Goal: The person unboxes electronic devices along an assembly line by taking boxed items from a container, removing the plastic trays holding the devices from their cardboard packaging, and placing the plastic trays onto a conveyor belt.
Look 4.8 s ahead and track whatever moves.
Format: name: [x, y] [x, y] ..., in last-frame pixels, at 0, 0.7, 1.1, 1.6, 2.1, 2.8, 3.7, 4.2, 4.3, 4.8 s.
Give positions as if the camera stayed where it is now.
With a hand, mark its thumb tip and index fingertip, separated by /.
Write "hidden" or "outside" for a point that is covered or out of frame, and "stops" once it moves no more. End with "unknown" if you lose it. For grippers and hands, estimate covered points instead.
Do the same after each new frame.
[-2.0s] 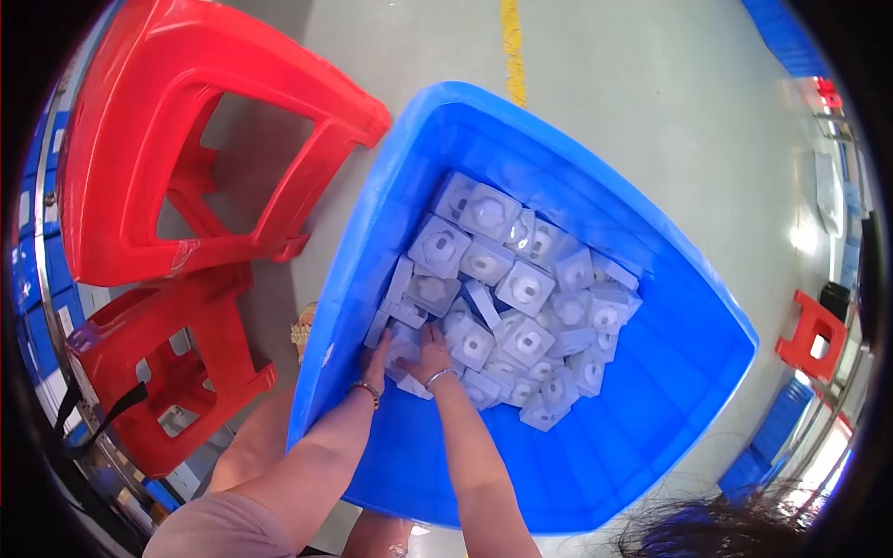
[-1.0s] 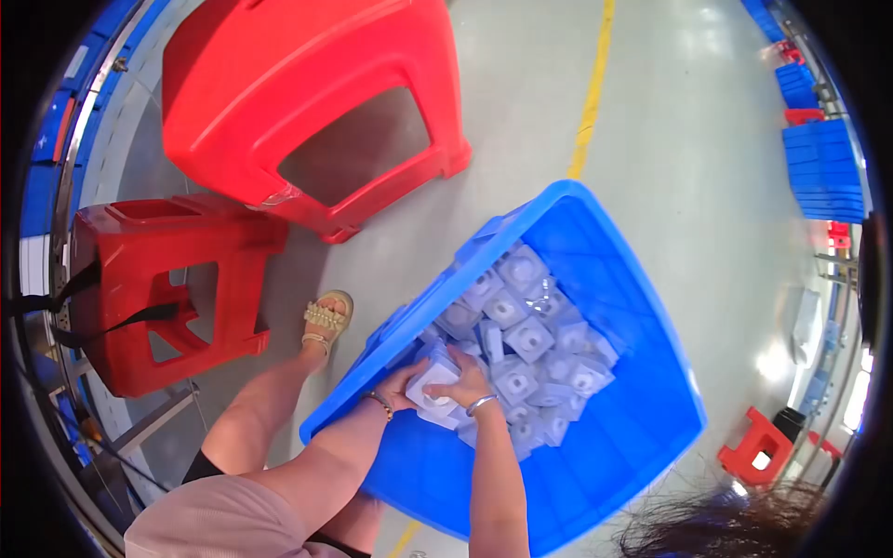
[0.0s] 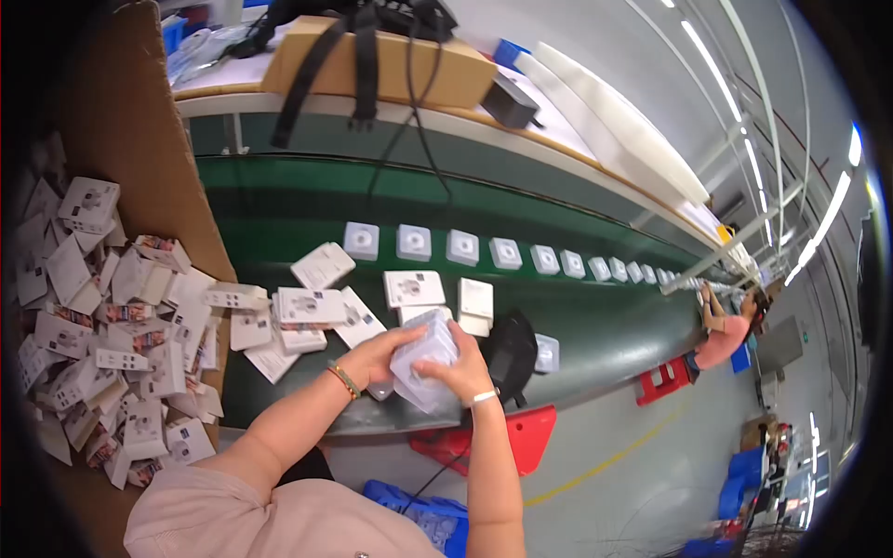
stack of clear plastic trays: [423, 359] [402, 280] [383, 265] stops
white product box: [322, 265] [322, 265] [317, 260] [286, 232] [313, 195] [277, 128] stops
clear plastic tray with device: [361, 240] [361, 240] [343, 228] [337, 205] [343, 199] [256, 128] stops
white product box: [310, 307] [310, 307] [310, 307] [310, 307] [310, 307] [314, 299] [294, 224] [298, 208] [301, 208] [333, 182]
clear plastic tray with device: hidden hidden hidden hidden hidden [372, 232] [354, 205] [345, 227] [346, 227] [353, 208]
left hand: [420, 329]/[433, 331] [377, 282]/[360, 285] [326, 280]/[292, 244] [278, 258]/[277, 220] [294, 228]/[316, 198] [307, 329]/[312, 281] [281, 235]/[285, 219] [293, 220]/[302, 208] [299, 221]/[308, 209] [298, 254]/[293, 230]
right hand: [417, 368]/[453, 323] [429, 310]/[446, 294] [344, 232]/[363, 228] [333, 225]/[350, 214] [362, 221]/[341, 237] [331, 234]/[328, 247] [373, 201]/[352, 217] [362, 222]/[341, 238] [361, 221]/[338, 239] [378, 207]/[353, 214]

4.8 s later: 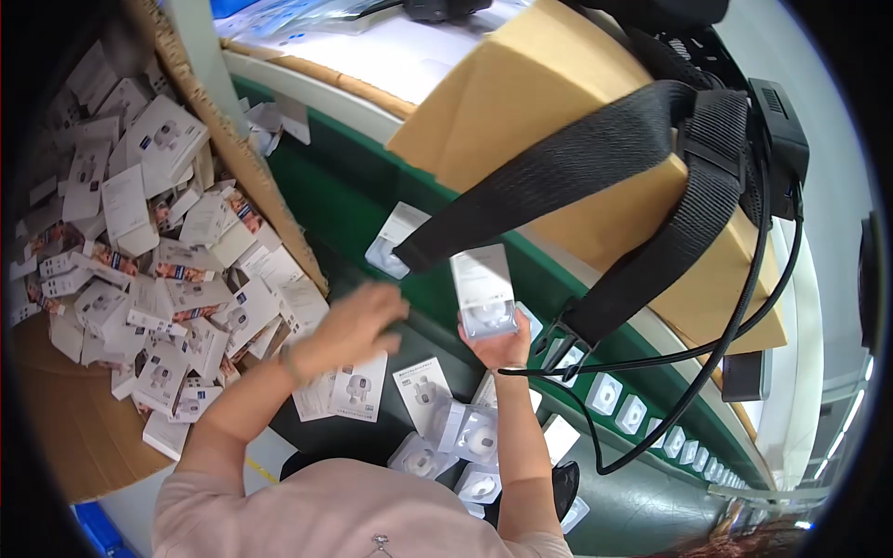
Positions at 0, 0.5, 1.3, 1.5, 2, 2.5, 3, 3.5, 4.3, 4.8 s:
white product box: [481, 275] [450, 252] [408, 215] stops
clear plastic tray with device: [488, 317] [433, 276] [418, 264] [412, 259] [386, 239] stops
white product box: [359, 386] [370, 377] [414, 301] [429, 323] [449, 298] [472, 251] [392, 212] stops
clear plastic tray with device: hidden [506, 320] [484, 348] [465, 367] [471, 344] [453, 273] [369, 232] stops
white product box: hidden hidden [345, 325] [345, 325] [345, 325] [342, 320] [390, 307] [430, 327] [458, 259] [401, 229]
clear plastic tray with device: hidden hidden hidden hidden hidden [524, 337] [520, 319] [451, 355] [446, 286] [385, 254]
white product box: hidden hidden hidden hidden hidden [307, 376] [307, 376] [307, 376] [306, 345] [342, 332]
left hand: [393, 344]/[402, 311] [362, 408]/[379, 388] [384, 278]/[391, 257] [400, 281]/[413, 264] [426, 283]/[434, 270] [325, 340]/[341, 283] [369, 329]/[386, 280] [405, 315]/[445, 301] [331, 368]/[308, 319] [334, 327]/[336, 296]
right hand: [518, 311]/[489, 295] [465, 288]/[448, 286] [506, 349]/[476, 333] [489, 349]/[458, 342] [498, 322]/[456, 312] [471, 284]/[454, 288] [508, 323]/[532, 322] [471, 342]/[446, 337] [472, 285]/[450, 287] [529, 344]/[556, 353]

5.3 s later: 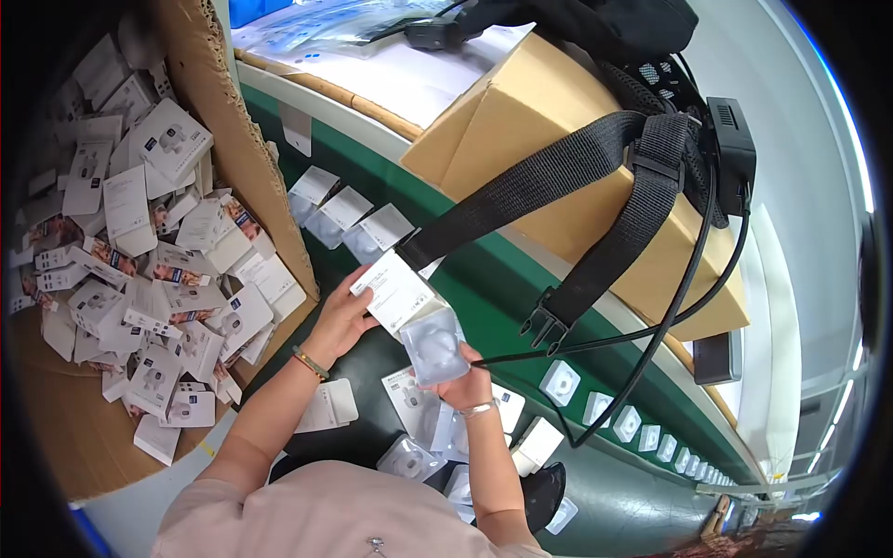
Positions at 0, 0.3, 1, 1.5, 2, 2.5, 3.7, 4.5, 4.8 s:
white product box: [395, 290] [398, 302] [453, 268] [426, 256] [426, 256] [426, 256] hidden hidden hidden
clear plastic tray with device: [435, 347] [427, 354] [442, 292] [403, 276] [403, 276] [403, 276] hidden hidden hidden
white product box: [325, 406] [325, 406] [327, 401] [341, 386] [392, 327] [382, 329] [449, 255] stops
clear plastic tray with device: hidden hidden [545, 368] [544, 369] [453, 346] [417, 363] [446, 287] stops
white product box: hidden hidden hidden hidden hidden hidden [204, 390] [352, 363] [385, 341]
clear plastic tray with device: hidden hidden hidden hidden hidden hidden hidden [550, 376] [540, 356]
left hand: [369, 290]/[370, 266] [373, 297]/[382, 278] [328, 427]/[321, 365] [317, 405]/[318, 359] [357, 330]/[383, 294] [351, 324]/[387, 296] [205, 375]/[190, 342] [325, 374]/[315, 337] [353, 346]/[351, 320]
right hand: [466, 348]/[432, 337] [455, 345]/[418, 338] [470, 290]/[449, 280] [519, 345]/[548, 344] [474, 348]/[457, 342] [445, 353]/[414, 355] [506, 317]/[497, 326] [524, 390]/[562, 386] [528, 363]/[541, 357]

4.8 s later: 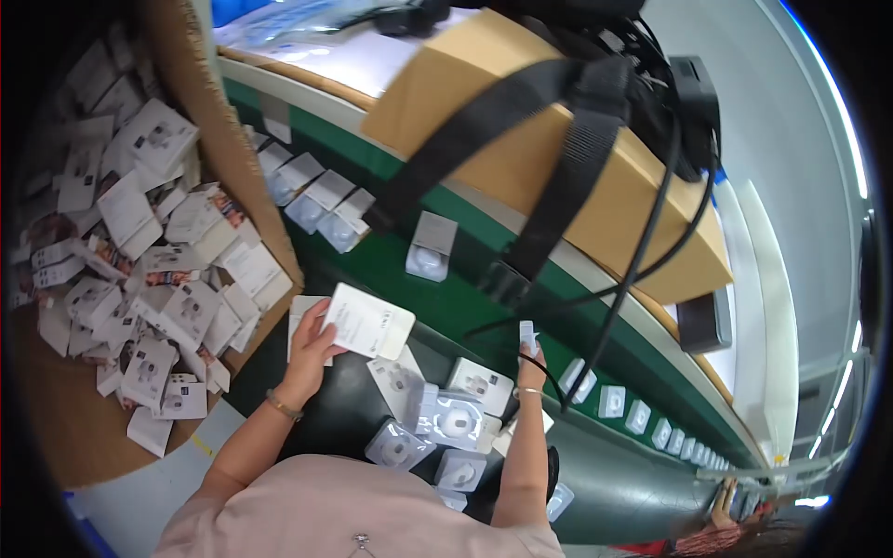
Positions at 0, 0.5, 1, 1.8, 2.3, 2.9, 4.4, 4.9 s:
white product box: [367, 322] [378, 309] [440, 259] [435, 237] [435, 237] [435, 237] hidden hidden
clear plastic tray with device: [527, 338] [417, 358] [449, 305] [419, 264] [419, 264] [419, 264] hidden hidden
white product box: [303, 325] [303, 325] [303, 325] [339, 320] [394, 311] [434, 280] hidden hidden
clear plastic tray with device: hidden hidden [557, 373] [557, 363] [446, 336] [456, 323] hidden hidden
left hand: [333, 326]/[332, 301] [347, 305]/[356, 281] [336, 285]/[332, 263] [330, 356]/[312, 299] [362, 313]/[391, 275] [369, 304]/[392, 266] unknown
right hand: [516, 346]/[529, 340] [446, 343]/[415, 342] [482, 299]/[451, 288] [540, 366]/[574, 369] [472, 340]/[450, 337] [487, 317]/[453, 309] [251, 407]/[225, 377] unknown

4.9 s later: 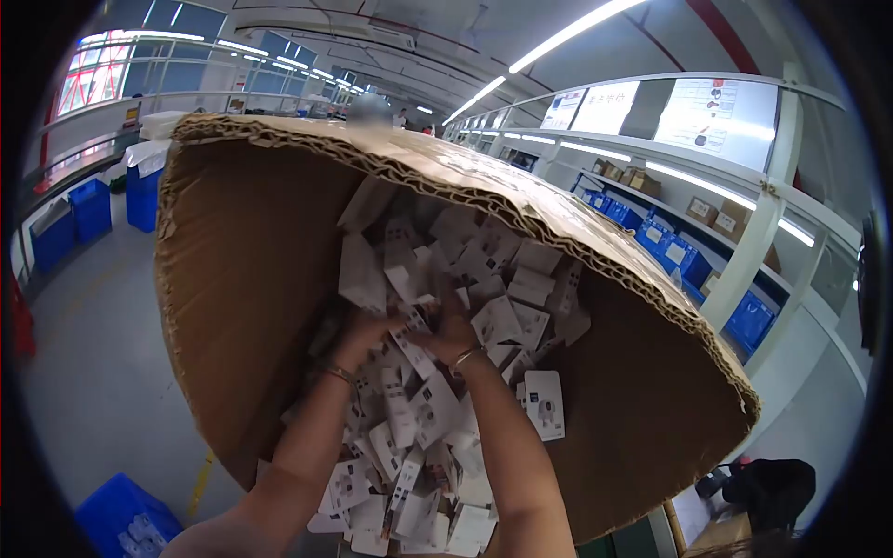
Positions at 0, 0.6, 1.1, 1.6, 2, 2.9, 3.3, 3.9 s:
bunch of white product boxes: [409, 328] [499, 442] outside outside hidden hidden hidden hidden
bunch of white product boxes: hidden hidden [385, 501] [373, 499] outside outside stops
white product box: hidden hidden hidden hidden hidden [504, 545] [503, 552] outside
left hand: [403, 314]/[396, 305] [483, 484]/[482, 463] outside [343, 531]/[310, 489] outside outside/[536, 556] outside/[517, 544] outside
right hand: [414, 328]/[445, 275] [511, 486]/[540, 465] outside [414, 486]/[433, 460] outside outside outside outside

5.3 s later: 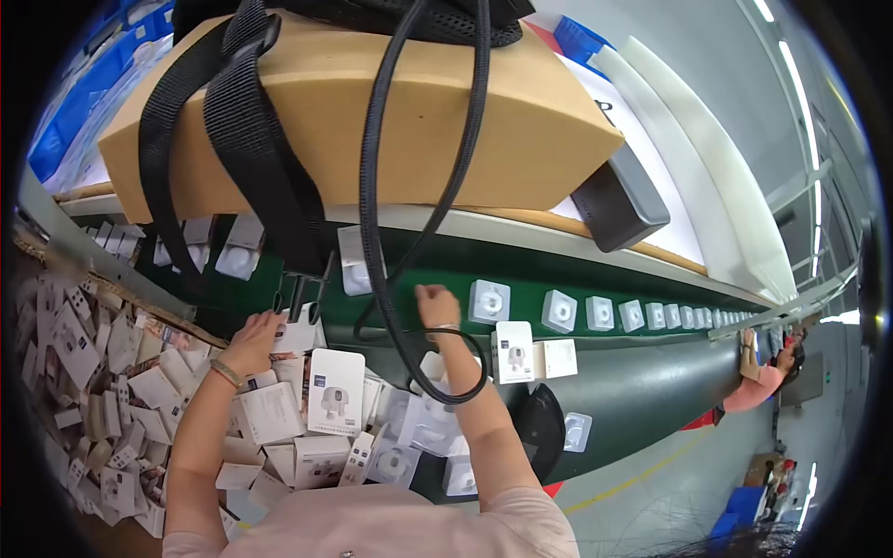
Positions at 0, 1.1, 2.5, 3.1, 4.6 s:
white product box: [290, 332] [334, 329] [351, 254] hidden hidden
clear plastic tray with device: [488, 301] [379, 349] [353, 277] hidden hidden
white product box: hidden [276, 341] [286, 323] [351, 284] hidden
clear plastic tray with device: hidden [532, 307] [532, 307] [449, 288] hidden
left hand: [270, 361]/[283, 318] [329, 306]/[341, 282] [278, 315]/[273, 288] [332, 277]/[333, 260] [433, 506]/[461, 498]
right hand: [424, 284]/[432, 288] [391, 304]/[365, 310] [386, 272]/[382, 281] [463, 286]/[448, 283] [525, 547]/[514, 543]

